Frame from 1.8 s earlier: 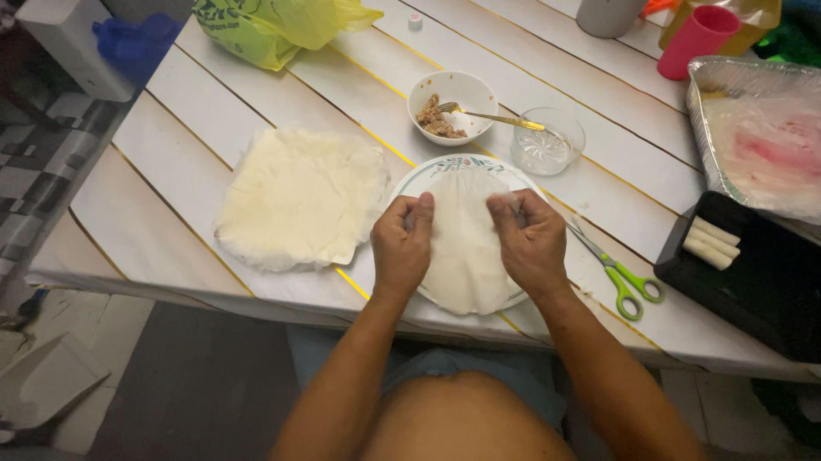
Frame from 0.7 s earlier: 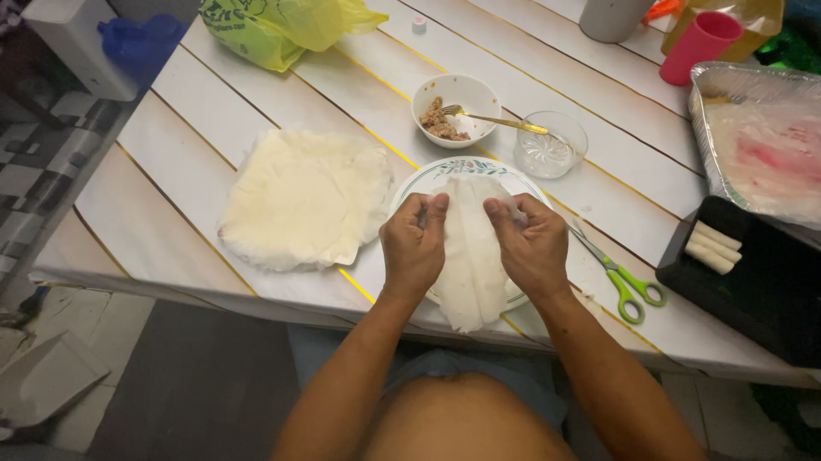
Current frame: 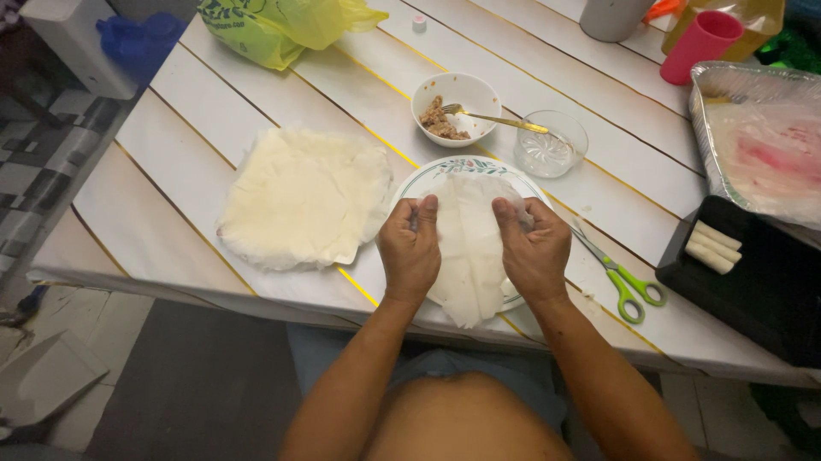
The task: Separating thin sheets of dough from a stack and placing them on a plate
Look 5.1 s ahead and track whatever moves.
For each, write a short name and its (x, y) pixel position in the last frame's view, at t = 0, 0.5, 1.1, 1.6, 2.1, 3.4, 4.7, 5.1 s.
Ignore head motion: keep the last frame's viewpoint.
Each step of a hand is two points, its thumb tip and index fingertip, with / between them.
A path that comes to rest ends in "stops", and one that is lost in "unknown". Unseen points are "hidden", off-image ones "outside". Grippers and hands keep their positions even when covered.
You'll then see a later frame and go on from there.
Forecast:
left hand: (427, 197)/(431, 221) (436, 197)/(430, 219) (467, 190)/(464, 203) (453, 194)/(452, 214) (439, 196)/(443, 220) (466, 199)/(463, 214) (439, 196)/(443, 215) (436, 197)/(439, 215)
right hand: (502, 199)/(502, 220) (491, 204)/(494, 219) (488, 213)/(504, 207) (484, 196)/(485, 213) (482, 200)/(483, 218) (471, 218)/(480, 217) (494, 202)/(492, 222) (497, 202)/(494, 221)

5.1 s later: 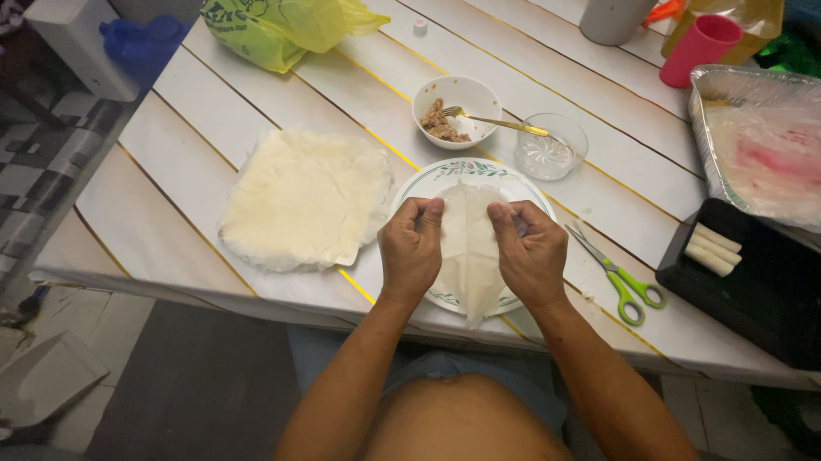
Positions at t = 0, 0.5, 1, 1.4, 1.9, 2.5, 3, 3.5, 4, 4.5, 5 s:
thin dough sheet: (454, 252) (451, 250) (454, 237) (456, 232) (459, 239) (453, 245) (441, 254) (435, 256) (432, 256) stops
thin dough sheet: (484, 255) (483, 254) (492, 251) (484, 241) (492, 243) (472, 267) (484, 271) stops
left hand: (437, 198)/(440, 216) (430, 199)/(436, 216) (461, 232)/(446, 214) (451, 226)/(448, 232) (465, 229)/(449, 224) (434, 205)/(433, 216) (430, 208)/(430, 218) (424, 211)/(424, 221) (421, 213)/(421, 223) stops
right hand: (498, 203)/(494, 223) (499, 204)/(494, 221) (504, 193)/(503, 212) (473, 249)/(488, 213) (495, 239)/(517, 200) (476, 237)/(470, 224) (489, 243)/(494, 232) (492, 246)/(495, 237) (494, 249)/(500, 239) (498, 248)/(502, 238) (500, 246)/(503, 236)

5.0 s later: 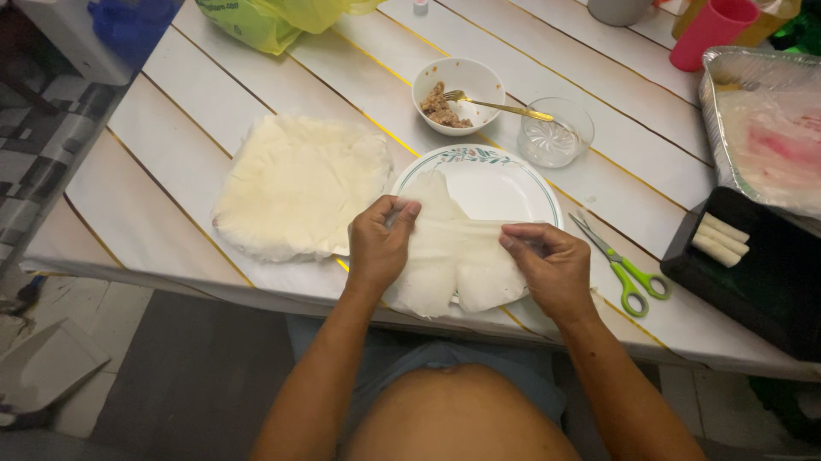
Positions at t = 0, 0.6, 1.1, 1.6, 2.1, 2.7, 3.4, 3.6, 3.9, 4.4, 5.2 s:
thin dough sheet: (427, 246) (422, 244) (424, 249) (421, 255) (436, 244) (425, 253) (421, 249) (421, 248) (420, 248) (418, 250) (409, 264)
thin dough sheet: (490, 265) (490, 262) (486, 252) (480, 247) (476, 246) (483, 264) (491, 262) (491, 261) (492, 262) (493, 265) (479, 247)
left hand: (415, 201)/(416, 213) (417, 200)/(415, 207) (435, 225)/(413, 208) (397, 223)/(402, 226) (441, 192)/(438, 198) (414, 206)/(410, 221) (407, 209)/(405, 221) (406, 210)/(404, 221) (406, 207)/(402, 221) (406, 207)/(400, 220) (399, 244)/(387, 219)
right hand: (502, 236)/(506, 226) (502, 233)/(506, 224) (495, 242)/(529, 202) (495, 227)/(512, 201) (486, 216)/(514, 177) (504, 215)/(509, 195) (516, 216)/(519, 205) (519, 216)/(522, 205) (521, 217)/(521, 208) (523, 217)/(525, 210) (500, 234)/(511, 206)

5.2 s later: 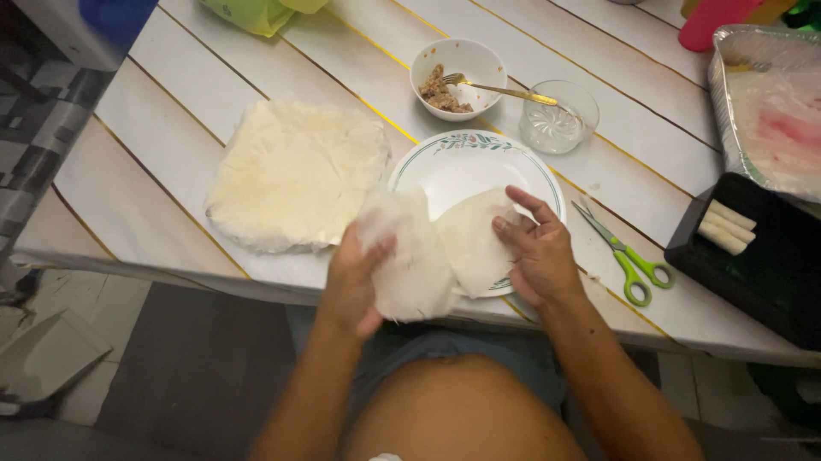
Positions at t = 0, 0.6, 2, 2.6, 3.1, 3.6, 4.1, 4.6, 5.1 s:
thin dough sheet: (408, 256) (407, 261) (419, 247) (419, 243) (409, 186) (439, 212) (420, 202) (427, 231) (427, 241)
thin dough sheet: (480, 238) (461, 241) (477, 256) (479, 257) (461, 240) (483, 242) (469, 238) (472, 241) (478, 245)
left hand: (398, 236)/(386, 210) (397, 250)/(387, 224) (423, 215)/(416, 230) (420, 212)/(413, 222) (435, 199)/(424, 203) (445, 188)/(438, 195) (447, 198)/(440, 209) (427, 204)/(426, 213) (417, 212)/(417, 218)
right hand: (501, 224)/(514, 196) (460, 260)/(469, 216) (495, 235)/(499, 224) (502, 239)/(506, 227) (489, 236)/(502, 196) (509, 221)/(539, 184) (459, 242)/(480, 194) (480, 218)/(484, 208) (484, 222)/(488, 216)

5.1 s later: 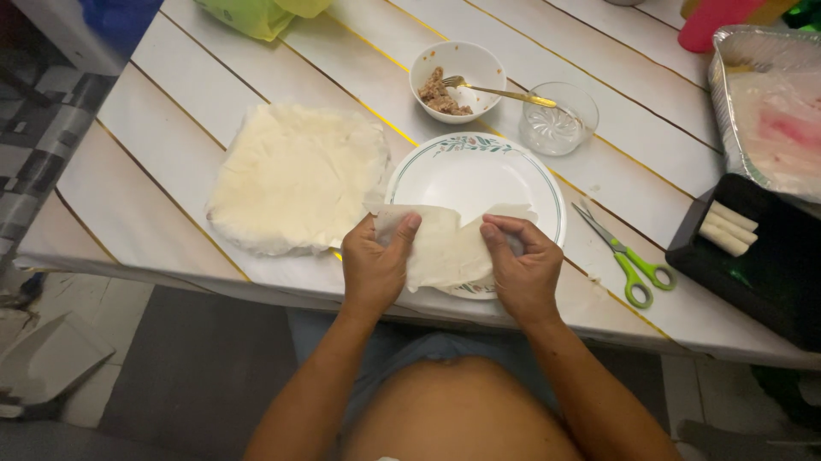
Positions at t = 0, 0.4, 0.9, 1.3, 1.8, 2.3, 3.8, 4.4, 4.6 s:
thin dough sheet: (426, 243) (424, 251) (425, 252) (423, 253) (421, 253) (417, 249) (391, 247) (442, 301) (449, 309)
thin dough sheet: (477, 247) (481, 251) (484, 253) (486, 255) (489, 255) (490, 255) (511, 255) (536, 269) (537, 267)
left hand: (416, 214)/(416, 221) (414, 216)/(410, 224) (414, 218)/(410, 225) (411, 218)/(406, 224) (410, 217)/(403, 223) (406, 215)/(399, 219) (368, 220)/(361, 221) (443, 310)/(438, 277) (463, 328)/(427, 326)
right hand: (483, 225)/(487, 218) (488, 228)/(489, 221) (493, 228)/(496, 222) (495, 230)/(498, 223) (502, 228)/(503, 221) (504, 225)/(507, 219) (536, 228)/(536, 223) (548, 238)/(546, 230) (539, 244)/(541, 225)

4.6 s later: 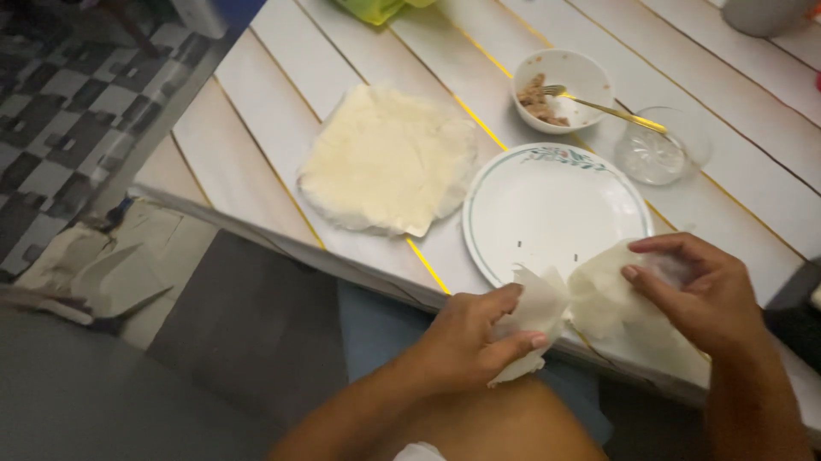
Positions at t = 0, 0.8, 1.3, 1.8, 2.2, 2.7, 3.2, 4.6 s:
thin dough sheet: (529, 316) (356, 200) (358, 130) (324, 134) (334, 142) (332, 148) (332, 148) hidden
thin dough sheet: (618, 295) (563, 243) (490, 161) (391, 141) (414, 153) (393, 140) (396, 140) hidden
left hand: (542, 338)/(502, 329) (367, 191)/(387, 169) (342, 107)/(343, 97) (331, 114)/(323, 101) (321, 129)/(312, 117) (292, 183)/(280, 183) (310, 188)/(289, 174) (327, 151)/(302, 132)
right hand: (626, 271)/(632, 252) (574, 239)/(564, 196) (494, 170)/(466, 132) (400, 120)/(370, 65) (424, 128)/(409, 80) (398, 189)/(388, 135) (389, 237)/(374, 178) (401, 209)/(386, 180)

